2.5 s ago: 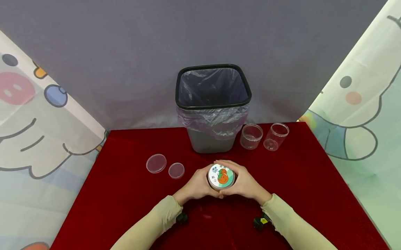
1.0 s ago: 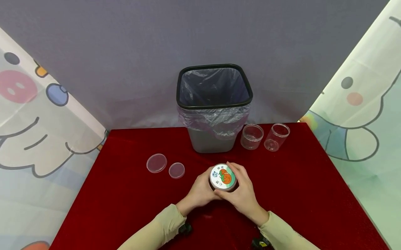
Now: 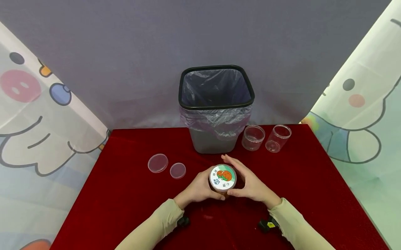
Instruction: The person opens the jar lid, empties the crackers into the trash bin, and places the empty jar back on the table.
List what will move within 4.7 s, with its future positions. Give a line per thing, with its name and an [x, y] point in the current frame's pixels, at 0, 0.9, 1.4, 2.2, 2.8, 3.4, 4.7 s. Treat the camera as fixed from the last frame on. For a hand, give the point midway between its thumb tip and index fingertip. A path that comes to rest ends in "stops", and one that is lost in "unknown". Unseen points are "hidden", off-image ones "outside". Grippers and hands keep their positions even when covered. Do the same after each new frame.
right hand: [226, 176] [220, 180] [220, 179] [226, 177] [226, 183] [218, 178] [222, 175]

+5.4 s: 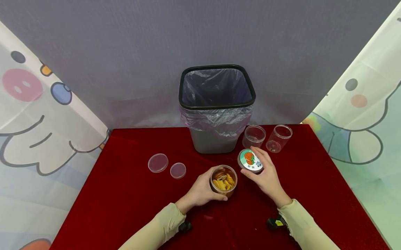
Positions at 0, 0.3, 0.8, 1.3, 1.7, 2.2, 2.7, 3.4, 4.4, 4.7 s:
jar lid with orange fruit label: [251, 160] [259, 160] [270, 161] [270, 164] [270, 165] stops
right hand: [248, 161] [257, 160] [270, 160] [270, 163] [272, 162] [271, 153] [266, 131] [253, 101] [245, 91] [244, 91]

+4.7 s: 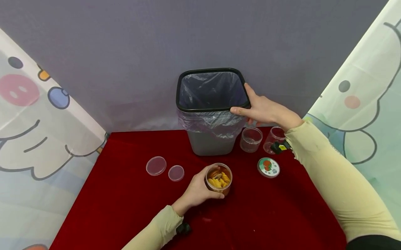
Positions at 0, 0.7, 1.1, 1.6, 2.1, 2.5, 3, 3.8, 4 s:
clear plastic cracker jar: [219, 180] [193, 161] [178, 152] [163, 138] [152, 116] [151, 95] [160, 79] [167, 76] [163, 74]
bunch of yellow crackers: [219, 181] [193, 163] [178, 152] [164, 139] [153, 119] [149, 100] [156, 85] [164, 77] [167, 79]
left hand: [222, 183] [194, 164] [179, 152] [163, 136] [152, 112] [150, 93] [158, 76] [168, 66] [169, 66]

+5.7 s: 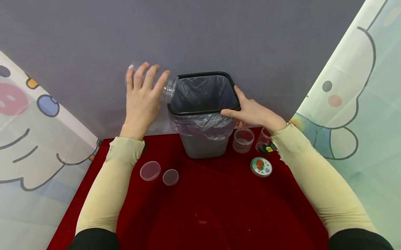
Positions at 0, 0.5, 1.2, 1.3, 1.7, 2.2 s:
clear plastic cracker jar: [153, 83] [146, 92] [146, 114] [149, 119] [154, 130] [163, 141]
left hand: [155, 78] [142, 89] [143, 113] [144, 118] [151, 129] [159, 141]

